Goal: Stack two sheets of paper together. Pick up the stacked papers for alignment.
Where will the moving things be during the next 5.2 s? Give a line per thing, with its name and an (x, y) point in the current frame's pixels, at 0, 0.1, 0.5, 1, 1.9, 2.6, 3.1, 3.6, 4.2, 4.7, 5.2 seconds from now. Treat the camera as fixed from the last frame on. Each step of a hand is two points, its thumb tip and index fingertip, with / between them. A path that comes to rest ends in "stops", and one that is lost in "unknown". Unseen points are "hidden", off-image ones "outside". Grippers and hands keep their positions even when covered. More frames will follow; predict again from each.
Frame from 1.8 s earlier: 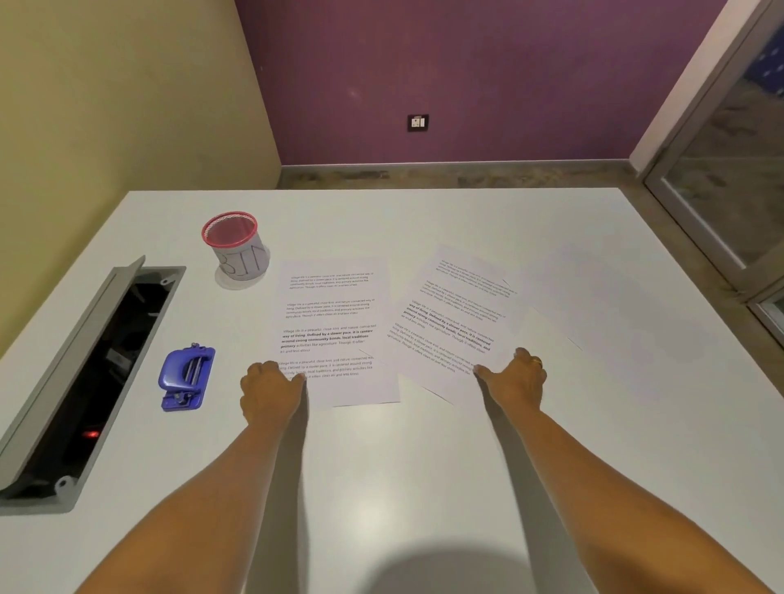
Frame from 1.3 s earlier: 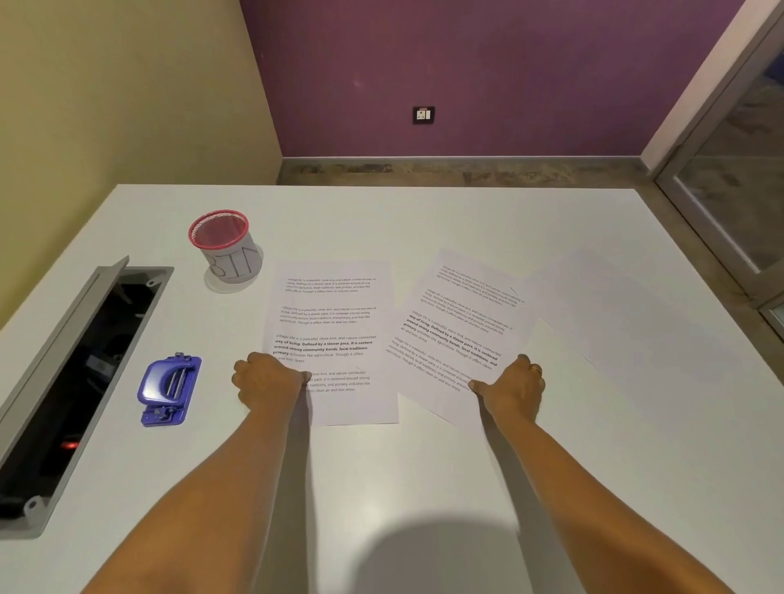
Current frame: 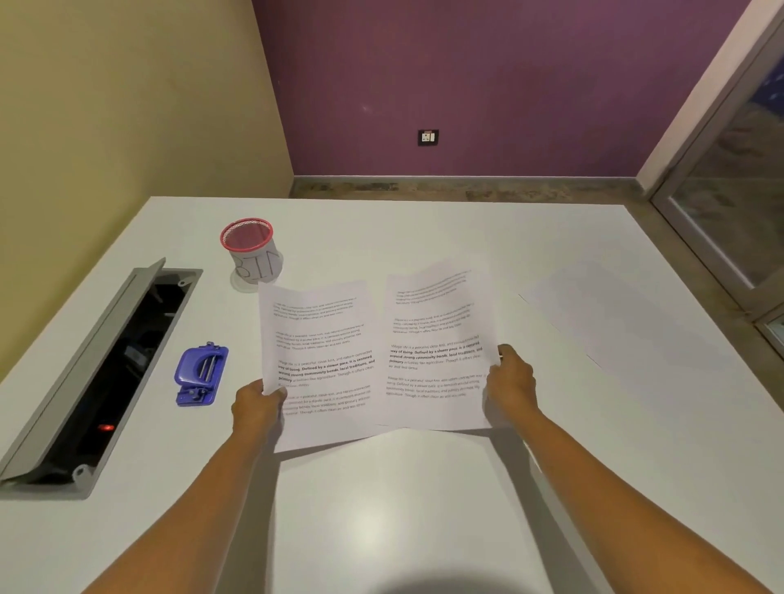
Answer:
printed white paper sheet: (325, 363) (332, 367) (328, 382) hidden hidden hidden hidden hidden hidden hidden hidden
printed white paper sheet: (436, 347) (437, 338) (404, 326) (399, 377) (417, 366) (422, 374) (412, 391) (414, 456) hidden hidden hidden
printed white paper sheet: (622, 331) (622, 331) (622, 331) (622, 331) (622, 331) (603, 350) (521, 359) (434, 353) (426, 390) (450, 360) (459, 345)
left hand: (282, 392)/(280, 388) (289, 396)/(289, 391) (324, 395)/(333, 399) (349, 420)/(334, 387) (373, 400)/(360, 374) (378, 408)/(363, 382) (364, 432)/(350, 406) (349, 434)/(345, 412) (369, 437)/(347, 400) (376, 408)/(371, 355) (393, 374)/(392, 338)
right hand: (505, 369)/(495, 355) (510, 356)/(497, 340) (483, 354)/(489, 342) (483, 385)/(476, 374) (609, 386)/(634, 367) (616, 417)/(605, 394) (550, 377)/(534, 345) (522, 386)/(513, 362) (497, 428)/(496, 416) (504, 376)/(508, 386) (512, 368)/(502, 347)

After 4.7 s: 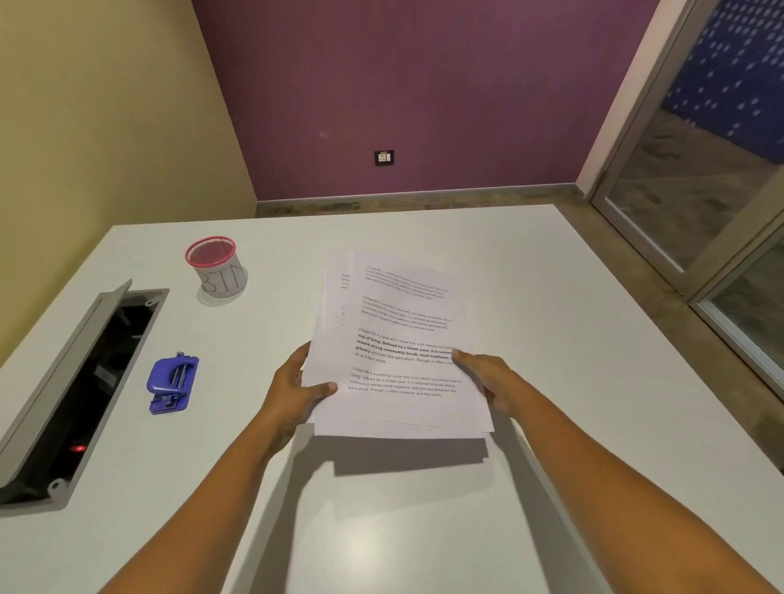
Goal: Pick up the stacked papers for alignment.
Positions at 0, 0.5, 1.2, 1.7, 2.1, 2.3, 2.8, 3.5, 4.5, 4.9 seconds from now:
printed white paper sheet: (402, 344) (406, 327) (395, 302) (395, 311) (396, 313) (391, 323) (390, 322) (394, 315) (357, 286) (351, 342)
left hand: (336, 388)/(329, 343) (346, 352)/(345, 324) (353, 326)/(343, 301) (358, 314)/(353, 300) (350, 324)/(350, 309) (349, 336)/(345, 318) (344, 335)/(343, 320) (348, 325)/(348, 312) (330, 318)/(322, 327) (326, 343)/(321, 336)
right hand: (448, 352)/(456, 363) (449, 339)/(442, 325) (436, 309)/(441, 294) (429, 306)/(438, 294) (429, 318)/(439, 308) (425, 330)/(434, 315) (427, 332)/(434, 318) (434, 321)/(441, 309) (431, 363)/(438, 374) (437, 354)/(437, 340)

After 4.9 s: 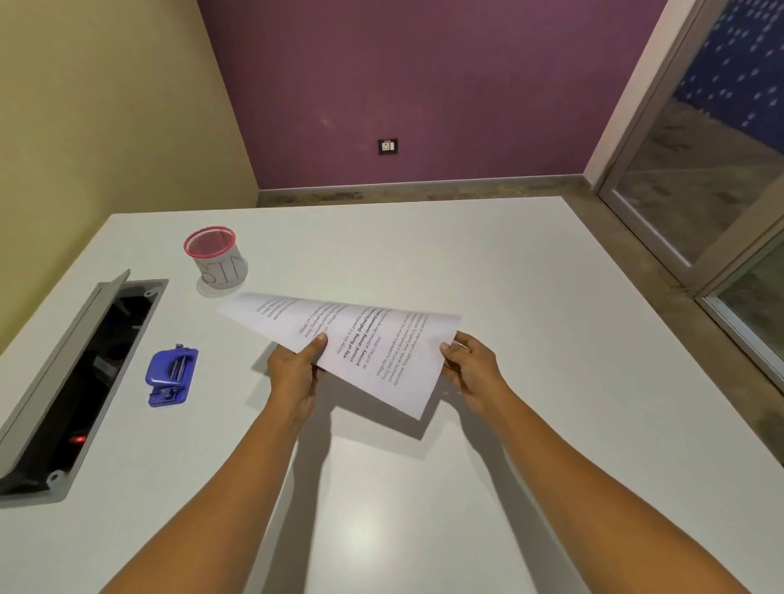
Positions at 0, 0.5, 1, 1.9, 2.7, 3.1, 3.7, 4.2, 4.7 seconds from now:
printed white paper sheet: (353, 336) (394, 373) (393, 313) (389, 315) (394, 318) (399, 321) (384, 313) (405, 291) (396, 272)
left hand: (327, 337)/(322, 330) (308, 379)/(304, 378) (309, 341)/(307, 329) (308, 330)/(310, 320) (313, 324)/(314, 312) (316, 334)/(320, 325) (333, 347)/(336, 344) (326, 341)/(321, 320) (329, 307)/(328, 288)
right hand: (441, 350)/(441, 335) (485, 366)/(484, 354) (483, 313)/(483, 306) (472, 324)/(472, 312) (480, 325)/(478, 316) (482, 341)/(494, 333) (428, 344)/(421, 347) (459, 322)/(455, 306) (454, 299)/(455, 284)

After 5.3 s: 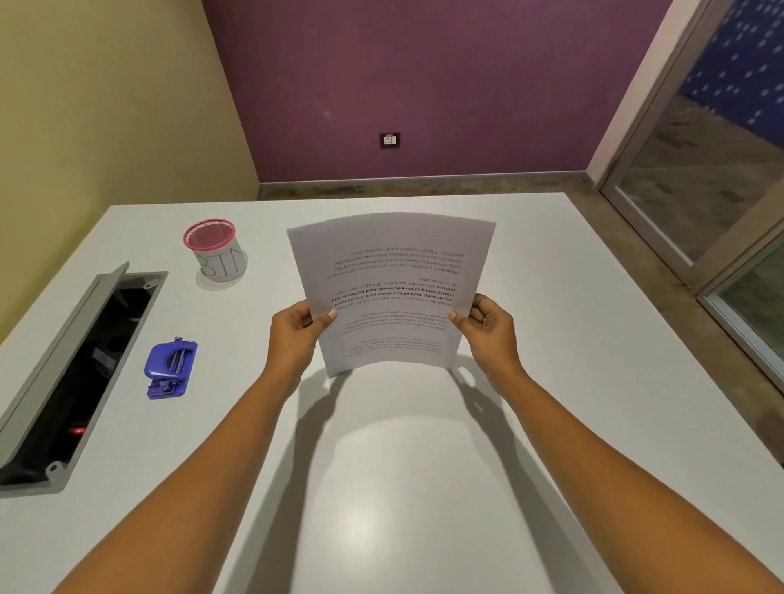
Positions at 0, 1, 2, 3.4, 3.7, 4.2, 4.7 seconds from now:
printed white paper sheet: (391, 296) (396, 303) (368, 273) (386, 318) (388, 321) stops
left hand: (333, 311)/(333, 295) (334, 319)/(338, 305) (333, 319)/(333, 321) (306, 321)/(303, 310) (308, 332)/(306, 321) stops
right hand: (451, 312)/(451, 298) (455, 317)/(452, 304) (433, 351)/(431, 354) (469, 321)/(471, 309) (467, 327)/(471, 312) stops

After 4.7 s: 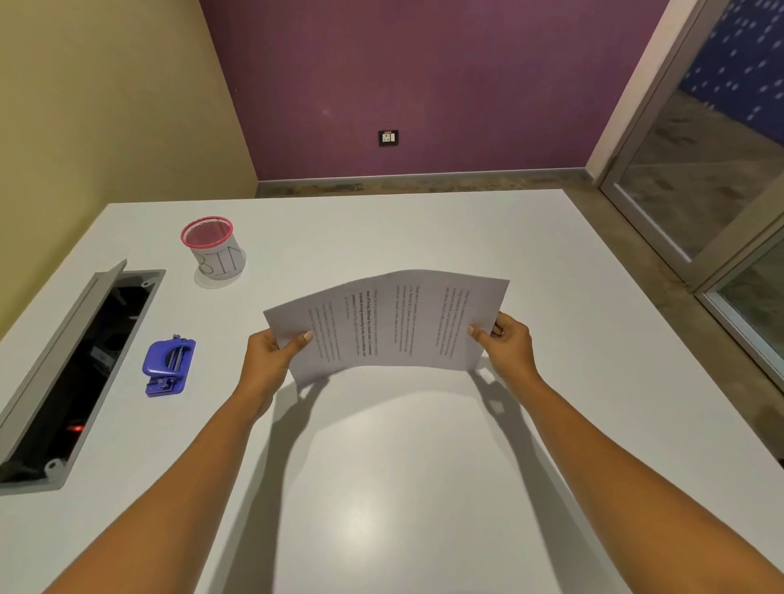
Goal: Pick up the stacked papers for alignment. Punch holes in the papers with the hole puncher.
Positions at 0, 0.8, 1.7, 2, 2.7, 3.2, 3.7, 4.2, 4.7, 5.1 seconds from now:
printed white paper sheet: (388, 322) (386, 318) (390, 311) (395, 318) (359, 336) (344, 331) (340, 337) (355, 331) (390, 320) (390, 323)
blue hole puncher: (169, 365) (169, 365) (169, 365) (169, 365) (169, 365) (169, 363) (168, 365) (196, 355) (278, 334) (287, 327)
left hand: (311, 331)/(310, 319) (313, 329)/(313, 328) (321, 351)/(318, 361) (313, 349)/(316, 331) (294, 351)/(289, 334) (166, 350)/(169, 344) (164, 356)/(147, 367) (200, 344)/(185, 350) (273, 324)/(268, 325) (284, 318)/(278, 317)
right hand: (468, 327)/(472, 309) (474, 358)/(490, 344) (433, 339)/(433, 326) (443, 343)/(440, 325) (417, 328)/(412, 312) (390, 324)/(389, 309) (381, 330)/(381, 317) (400, 330)/(399, 315) (437, 324)/(437, 307) (439, 316)/(436, 299)

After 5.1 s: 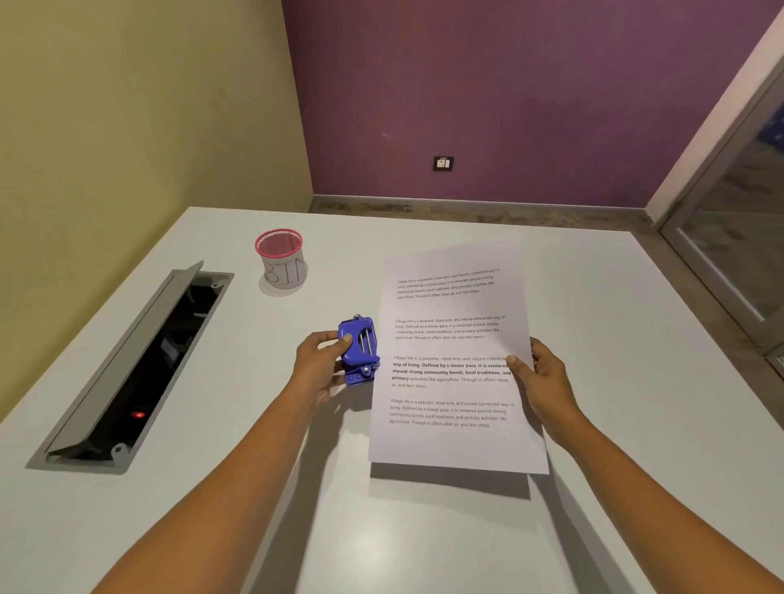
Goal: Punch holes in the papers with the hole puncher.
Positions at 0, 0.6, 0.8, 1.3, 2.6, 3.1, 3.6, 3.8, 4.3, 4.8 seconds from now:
printed white paper sheet: (453, 355) (446, 360) (447, 362) (443, 384) (438, 397) (430, 396) stops
blue hole puncher: (358, 349) (370, 346) (372, 345) (381, 358) (379, 367) stops
left hand: (351, 337)/(345, 336) (361, 333)/(355, 330) (363, 333)/(357, 330) (373, 348)/(367, 345) (368, 361)/(364, 356) (367, 362)/(365, 358) (369, 362)/(362, 356) (369, 361)/(361, 355) (373, 326)/(358, 326) (370, 330)/(361, 326)
right hand: (507, 355)/(504, 337) (500, 358)/(495, 341) (499, 358)/(494, 339) (489, 382)/(485, 365) (482, 389)/(480, 376) (439, 366)/(443, 345) (422, 378)/(434, 349) stops

